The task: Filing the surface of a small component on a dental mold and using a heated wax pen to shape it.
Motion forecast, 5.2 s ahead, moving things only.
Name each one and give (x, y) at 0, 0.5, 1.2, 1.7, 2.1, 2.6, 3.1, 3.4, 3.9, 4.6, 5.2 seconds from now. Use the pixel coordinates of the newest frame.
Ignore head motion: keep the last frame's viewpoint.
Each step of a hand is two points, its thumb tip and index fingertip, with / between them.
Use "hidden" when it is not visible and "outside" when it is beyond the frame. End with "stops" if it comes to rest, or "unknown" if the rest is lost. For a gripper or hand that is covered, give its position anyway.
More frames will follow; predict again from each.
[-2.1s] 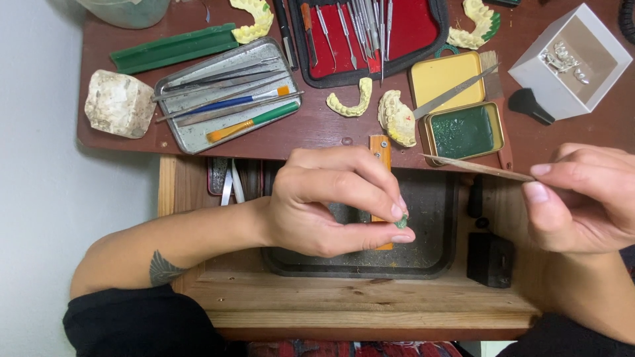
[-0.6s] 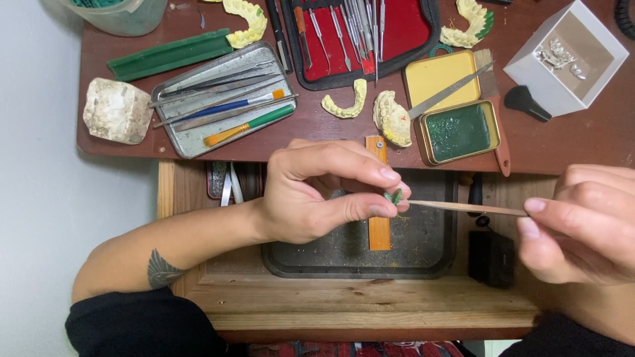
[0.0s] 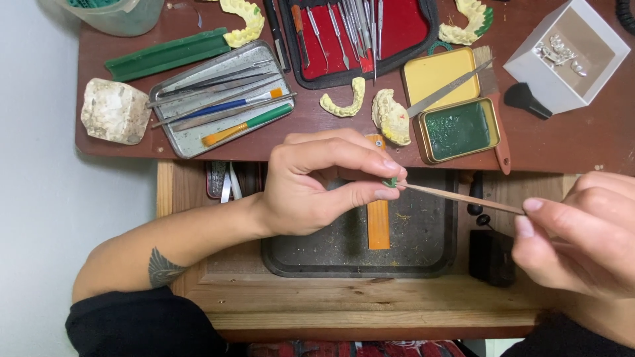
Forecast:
small green wax piece: (391, 182) (389, 180) (387, 179) (385, 181) (386, 184) (384, 180) (383, 181) (385, 182) (384, 182) (396, 200) (397, 209)
slim brownish needle file: (481, 202) (476, 200) (476, 203) (473, 203) (471, 201) (472, 202) (469, 200) (478, 204) (491, 201) (466, 210) (446, 206)
left hand: (396, 197)/(393, 172) (395, 191)/(392, 169) (392, 190)/(391, 171) (391, 191)/(391, 172) (391, 193)/(391, 174) (391, 191)/(387, 169) (390, 193)/(386, 171) (392, 193)/(386, 171) (387, 194)/(387, 169) (396, 214)/(401, 190) (397, 223)/(401, 200)
right hand: (520, 216)/(532, 202) (513, 213)/(527, 201) (513, 214)/(527, 201) (512, 215)/(528, 203) (503, 214)/(519, 197) (505, 214)/(524, 199) (504, 215)/(521, 200) (509, 219)/(528, 204) (537, 219)/(550, 200) (498, 218)/(508, 204) (479, 210)/(494, 201)

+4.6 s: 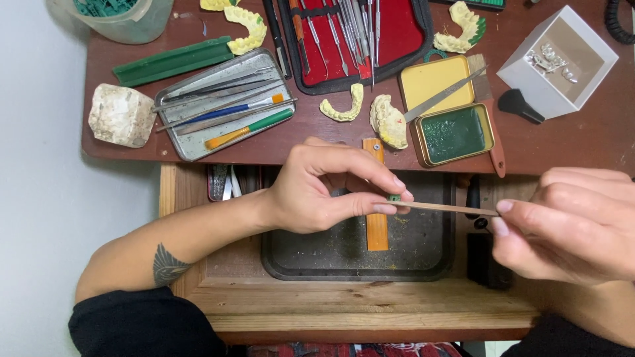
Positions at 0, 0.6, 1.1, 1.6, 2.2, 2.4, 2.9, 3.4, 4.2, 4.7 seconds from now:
slim brownish needle file: (461, 209) (442, 205) (450, 209) (460, 209) (442, 208) (433, 208) (427, 206) (436, 208) stops
left hand: (394, 212)/(399, 189) (395, 220)/(399, 198) (389, 225)/(390, 202) (388, 219)/(388, 200) (392, 220)/(382, 196) (395, 218)/(377, 182) (397, 226)/(381, 197) (395, 223)/(382, 196) (395, 214)/(384, 183) (395, 205)/(380, 172)
right hand: (492, 217)/(501, 203) (474, 209)/(488, 199) (478, 217)/(492, 203) (498, 217)/(510, 203) (476, 215)/(487, 203) (464, 210)/(480, 206) (456, 213)/(473, 204) (470, 213)/(481, 203) (467, 207)/(480, 199) (471, 204)/(484, 202)

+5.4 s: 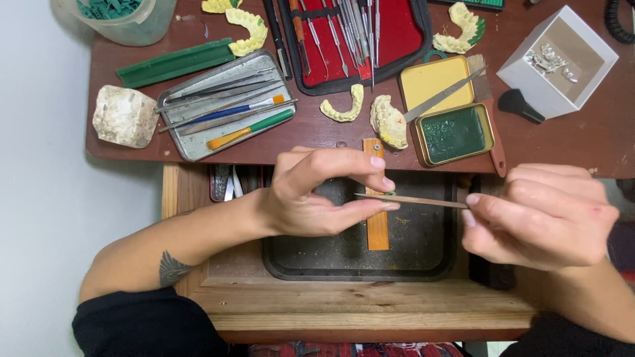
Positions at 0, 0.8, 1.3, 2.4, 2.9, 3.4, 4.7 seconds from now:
small green wax piece: (389, 195) (387, 197) (386, 201) (393, 207) (388, 209) (389, 209) (390, 204)
slim brownish needle file: (430, 201) (426, 206) (421, 207) (423, 204) (464, 198) (446, 210) (455, 201)
left hand: (393, 208)/(376, 163) (393, 215)/(374, 166) (390, 217)/(373, 171) (391, 222)/(374, 175) (388, 225)/(374, 177) (391, 225)/(377, 180) (393, 221)/(376, 179)
right hand: (460, 204)/(473, 199) (459, 211)/(470, 202) (458, 212)/(469, 200) (455, 210)/(465, 199) (495, 197)/(505, 190) (468, 218)/(482, 204) (492, 201)/(503, 194)

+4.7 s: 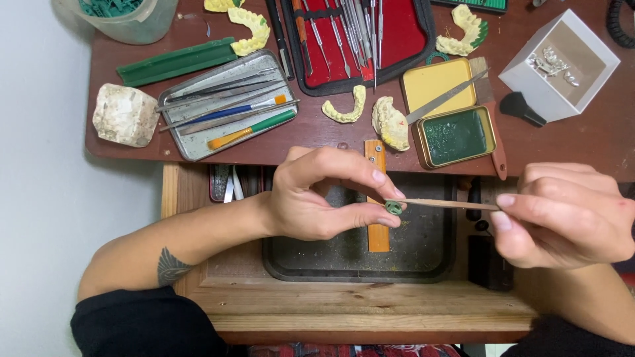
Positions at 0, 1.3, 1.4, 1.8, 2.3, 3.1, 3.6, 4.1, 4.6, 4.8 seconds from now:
small green wax piece: (394, 207) (384, 191) (383, 196) (387, 204) (394, 210) (394, 211) (392, 223) stops
slim brownish needle file: (458, 204) (465, 197) (465, 200) (454, 210) (440, 215) (435, 216) (434, 218) (429, 219) (426, 216) (436, 218)
left hand: (396, 224)/(380, 182) (390, 207)/(379, 184) (389, 211)/(377, 188) (396, 222)/(381, 205) (399, 230)/(360, 213) (397, 233)/(360, 211) (392, 233)/(360, 220) (393, 231)/(352, 215) (395, 237)/(348, 217) (397, 237)/(348, 217)
right hand: (496, 205)/(507, 198) (497, 198)/(506, 191) (494, 199)/(503, 192) (489, 207)/(495, 198) (475, 213)/(481, 205) (470, 208)/(476, 209) (462, 216)/(470, 207) (459, 221)/(474, 214) stops

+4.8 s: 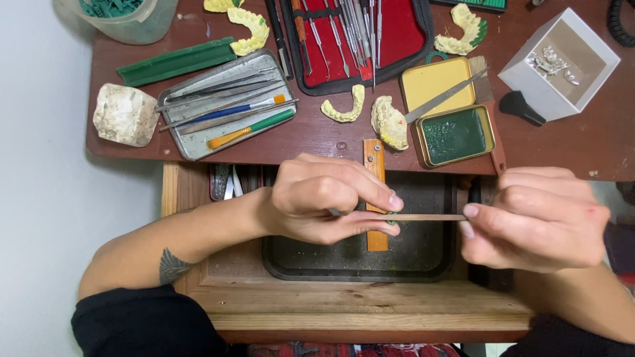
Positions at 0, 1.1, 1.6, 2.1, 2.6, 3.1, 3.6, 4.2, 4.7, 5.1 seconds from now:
small green wax piece: (391, 218) (388, 230) (387, 225) (390, 220) (391, 189) (389, 192) (387, 195) (389, 167) (386, 150) (384, 139)
slim brownish needle file: (434, 217) (422, 222) (437, 225) (436, 224) (464, 177) (451, 91) (449, 95) (455, 98) stops
left hand: (395, 236)/(345, 215) (387, 238)/(345, 225) (384, 236)/(361, 220) (388, 229)/(364, 217) (389, 206)/(372, 179) (391, 178)/(389, 169) (395, 208)/(382, 182) (388, 180)/(385, 173) (377, 136)/(379, 127) (385, 145)/(385, 141)
right hand: (458, 217)/(472, 211) (448, 220)/(459, 209) (468, 223)/(476, 212) (469, 221)/(480, 214) (506, 175)/(511, 176) (465, 89)/(472, 80) (461, 95)/(471, 88) (509, 150)/(521, 151) (430, 146)/(436, 118) (510, 70)/(524, 68)

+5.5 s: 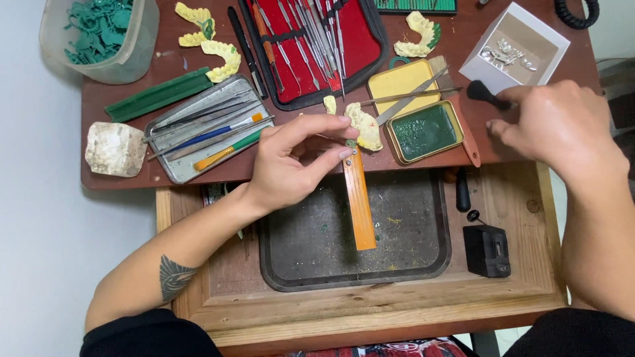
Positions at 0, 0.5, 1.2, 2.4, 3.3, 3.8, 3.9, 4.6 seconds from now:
small green wax piece: (350, 143) (356, 166) (361, 182) (360, 181) (343, 134) (347, 142) (357, 170) (377, 205)
black dusting brush: (487, 94) (488, 103) (391, 185) (374, 193) (449, 78) stops
chunky yellow dental mold: (364, 127) (364, 127) (364, 127) (364, 127) (364, 127) (365, 133) (376, 171) (372, 201)
left hand: (347, 151)/(346, 123) (359, 173)/(353, 150) (368, 187)/(364, 148) (361, 186)/(361, 149) (341, 141)/(332, 111) (344, 146)/(346, 130) (357, 173)/(353, 154) (373, 225)/(370, 198)
right hand: (491, 125)/(508, 95) (498, 118)/(514, 103) (401, 196)/(408, 183) (394, 209)/(393, 195) (414, 126)/(432, 107) (379, 155)/(375, 138) (385, 183)/(379, 162) (398, 213)/(383, 185)

